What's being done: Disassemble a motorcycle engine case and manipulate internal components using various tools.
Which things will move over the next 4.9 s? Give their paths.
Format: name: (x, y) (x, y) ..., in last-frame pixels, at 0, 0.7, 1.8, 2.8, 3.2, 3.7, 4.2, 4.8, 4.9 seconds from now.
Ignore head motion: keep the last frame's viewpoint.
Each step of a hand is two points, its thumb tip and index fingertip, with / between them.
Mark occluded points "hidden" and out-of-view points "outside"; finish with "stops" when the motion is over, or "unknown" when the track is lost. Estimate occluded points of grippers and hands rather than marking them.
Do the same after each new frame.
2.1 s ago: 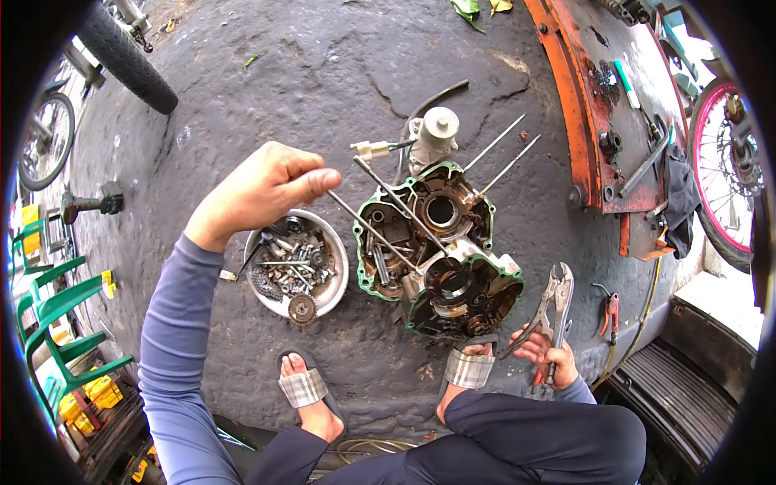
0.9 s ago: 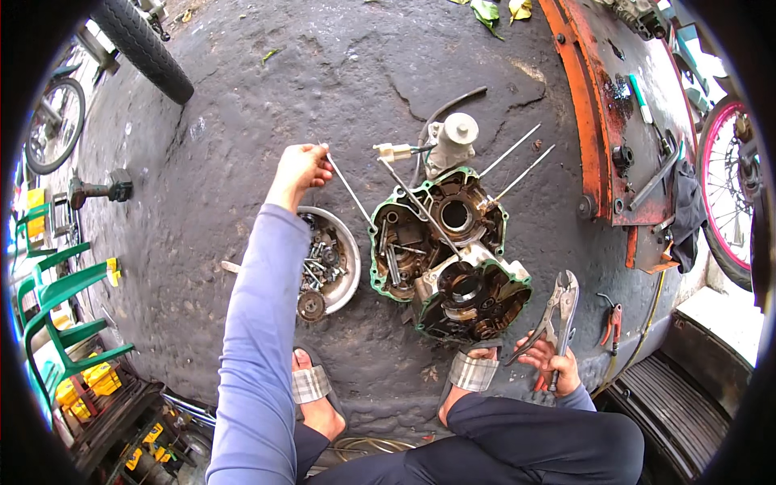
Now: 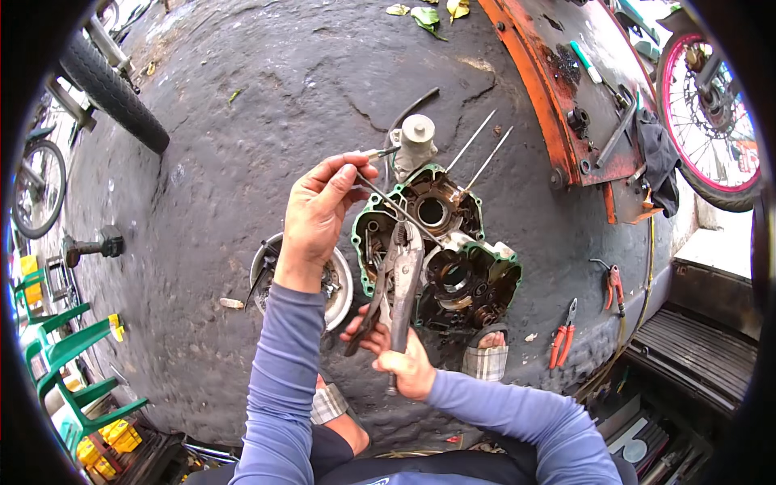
steel locking pliers: (396, 281) (394, 275) (403, 275) (450, 278) (485, 190) (546, 236) (580, 291) (581, 253) (574, 267)
long steel stud bolt: (399, 210) (397, 205) (400, 207) (406, 203) (412, 202) (463, 202) (529, 253) (584, 303) (597, 298)
crankcase half with bearings and green gasket: (467, 284) (467, 284) (467, 284) (467, 284) (467, 284) (487, 286) (530, 329) (541, 313) (539, 315)
left hand: (349, 167)/(363, 156) (351, 168)/(366, 160) (354, 168)/(366, 162) (370, 168)/(382, 166) (395, 204)/(396, 194) (467, 296)/(460, 247) (513, 342)/(532, 305) (534, 341)/(545, 306) (535, 337)/(545, 300)
right hand: (381, 364)/(361, 310) (349, 328)/(359, 286) (361, 340)/(370, 307) (469, 330)/(464, 321) (532, 145)/(535, 146) (632, 233)/(625, 234) (625, 278)/(621, 278) (580, 209)/(573, 166) (531, 230)/(527, 179)

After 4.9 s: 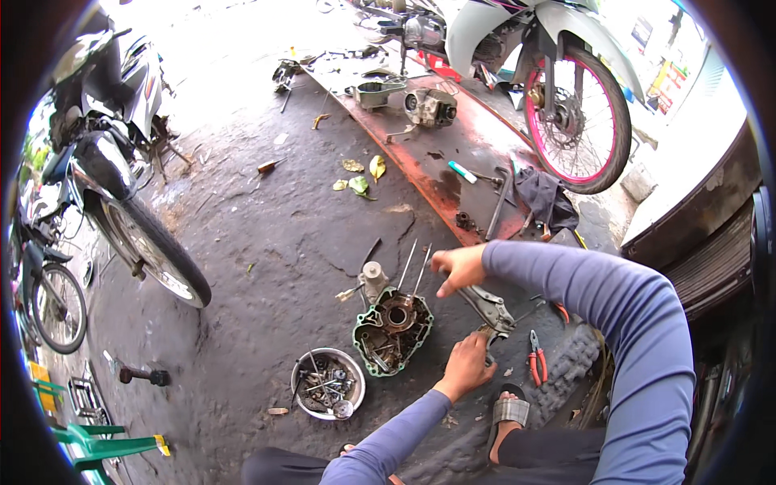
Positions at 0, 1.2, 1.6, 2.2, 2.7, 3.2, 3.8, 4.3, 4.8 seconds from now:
steel locking pliers: (483, 304) (514, 315) (508, 290) (527, 312) (417, 345) (505, 296) (541, 360) (486, 315) (398, 324)
long steel stud bolt: (524, 315) (479, 293) (533, 310) (502, 299) (480, 343) (524, 335) (533, 333) (455, 313) (380, 291)
crankcase half with bearings and green gasket: (485, 344) (471, 331) (491, 334) (476, 336) (466, 356) (486, 350) (492, 349) (486, 352) (434, 325)
left hand: (493, 361)/(486, 334) (480, 344)/(464, 324) (493, 358)/(483, 333) (478, 352)/(473, 325) (479, 361)/(475, 338) (490, 371)/(493, 340) (488, 368)/(488, 339) (491, 368)/(488, 337) (421, 335)/(412, 321)
right hand: (441, 297)/(437, 272) (559, 316)/(546, 347) (486, 247)/(499, 257) (541, 367)/(545, 359) (452, 345)/(448, 338) (528, 277)/(524, 278) (536, 373)/(545, 377) (433, 306)/(435, 290) (431, 365)/(411, 361)

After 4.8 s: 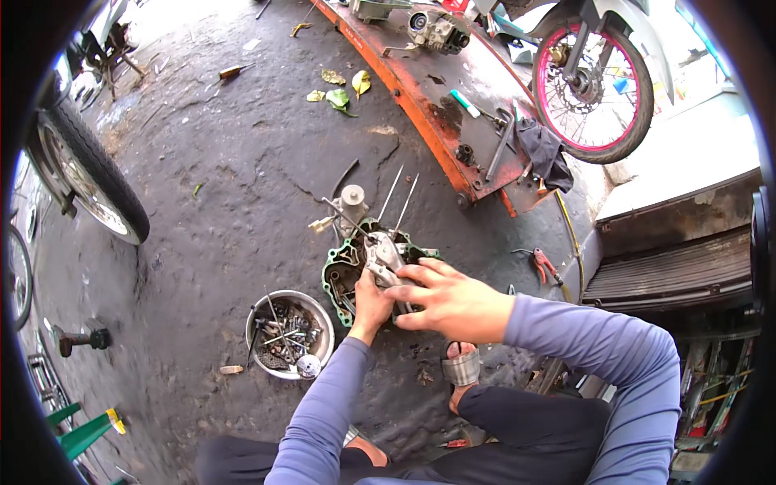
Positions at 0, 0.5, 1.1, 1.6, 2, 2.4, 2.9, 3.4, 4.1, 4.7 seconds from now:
steel locking pliers: (388, 269) (396, 290) (412, 283) (407, 280) (405, 286) (404, 284) (402, 264) (478, 245) (477, 268) (495, 254)
long steel stud bolt: (352, 223) (323, 244) (372, 251) (368, 248) (368, 248) (368, 248) (368, 248) (377, 256) stops
crankcase half with bearings and green gasket: (412, 269) (409, 283) (420, 309) stops
left hand: (398, 280)/(388, 263) (384, 298)/(375, 272) (390, 323)/(380, 314) (445, 347)/(438, 332) (427, 361)/(442, 348) (436, 358)/(441, 351) (435, 364)/(406, 363) (353, 230)/(360, 224) (348, 224)/(354, 223) (353, 218)/(355, 221)
right hand: (429, 325)/(404, 319) (439, 330)/(424, 320) (439, 324)/(430, 310) (471, 342)/(451, 325) (465, 342)/(451, 335) (468, 342)/(464, 327) (456, 305)/(482, 276) (513, 288)/(540, 273) (474, 317)/(481, 305) (509, 281)/(522, 271)

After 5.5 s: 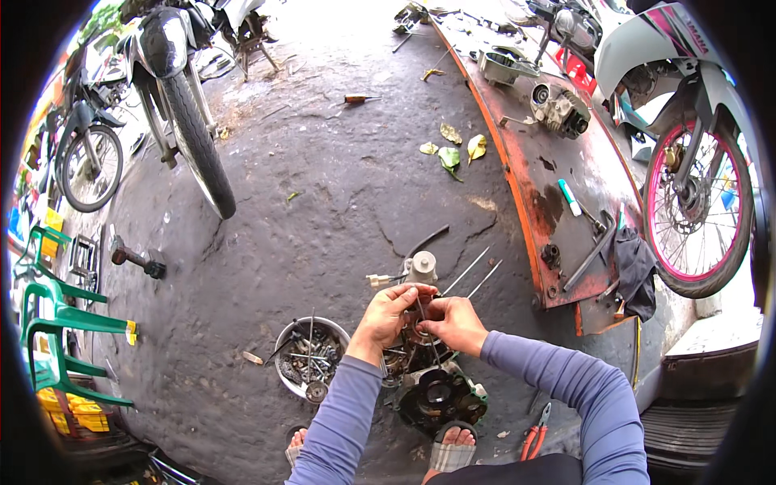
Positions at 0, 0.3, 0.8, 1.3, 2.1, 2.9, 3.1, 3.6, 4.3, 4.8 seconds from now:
left hand: (419, 289)/(428, 289) (419, 288)/(418, 290) (416, 287)/(421, 287) (422, 288)/(428, 288) (419, 288)/(419, 289) (416, 289)/(423, 289) (417, 285)/(424, 284) (409, 286)/(412, 286) stops

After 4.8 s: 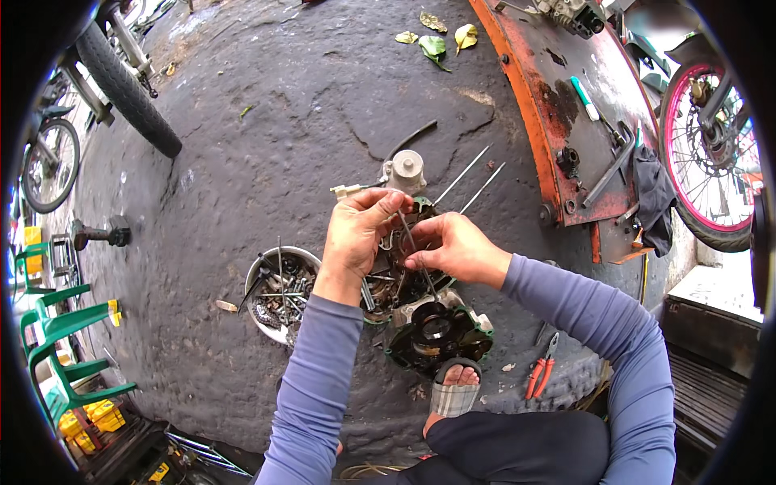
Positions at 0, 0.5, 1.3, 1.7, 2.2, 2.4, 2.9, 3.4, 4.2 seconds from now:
long steel stud bolt: (417, 252) (413, 250) (366, 210) (279, 290) (289, 278) stops
crankcase half with bearings and green gasket: (439, 333) (439, 333) (439, 333) (439, 333) (434, 331) (437, 330) (509, 317) (512, 312) (510, 321)
left hand: (390, 194)/(398, 192) (395, 196)/(403, 195) (369, 193)/(371, 195) (288, 253)/(287, 250) (366, 319)/(358, 302) (395, 326)/(383, 301) (496, 281)/(483, 258) (426, 169)/(414, 128) (384, 209)/(392, 171)
right hand: (412, 259)/(406, 253) (415, 256)/(410, 253) (406, 261)/(399, 249) (475, 298)/(479, 285) (478, 332)/(477, 310) (474, 334)/(478, 308) (528, 330)/(534, 317) (536, 303)/(544, 301) (474, 178)/(457, 194)

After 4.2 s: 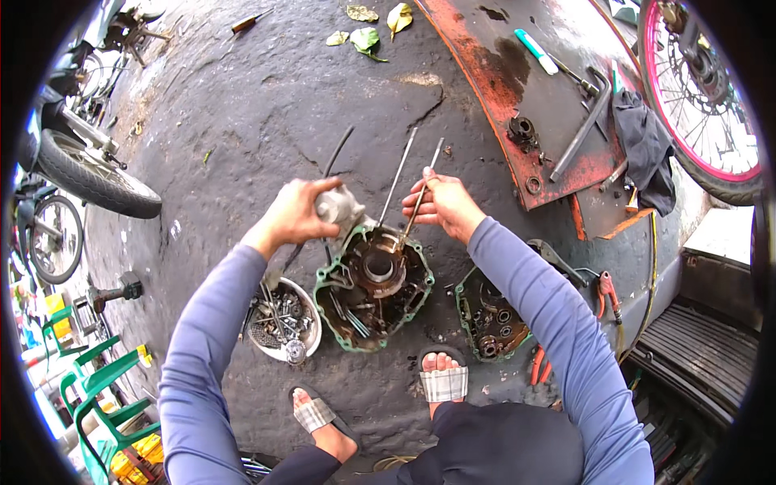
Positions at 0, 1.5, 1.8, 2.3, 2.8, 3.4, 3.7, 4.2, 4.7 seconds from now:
crankcase half with bearings and green gasket: (492, 314) (487, 305) (476, 273) (351, 125) (365, 128) stops
crankcase half with starter motor and studs: (373, 283) (378, 322) (378, 322) (378, 322) (378, 322) (391, 326) (386, 333) (414, 340) (414, 339)
left hand: (336, 228)/(340, 185) (462, 257)/(456, 255) (411, 239)/(413, 228) (266, 126)/(278, 133) (342, 233)/(326, 193) (333, 291)/(334, 260) (330, 297)/(328, 268) (366, 305)/(363, 276) (369, 301)/(355, 275)
right hand: (430, 169)/(417, 190) (531, 320)/(520, 320) (542, 279)/(528, 287) (396, 88)/(410, 102) (420, 136)/(435, 128) (394, 197)/(395, 219) (448, 252)/(449, 238) (556, 342)/(571, 326) (550, 289)/(573, 266)

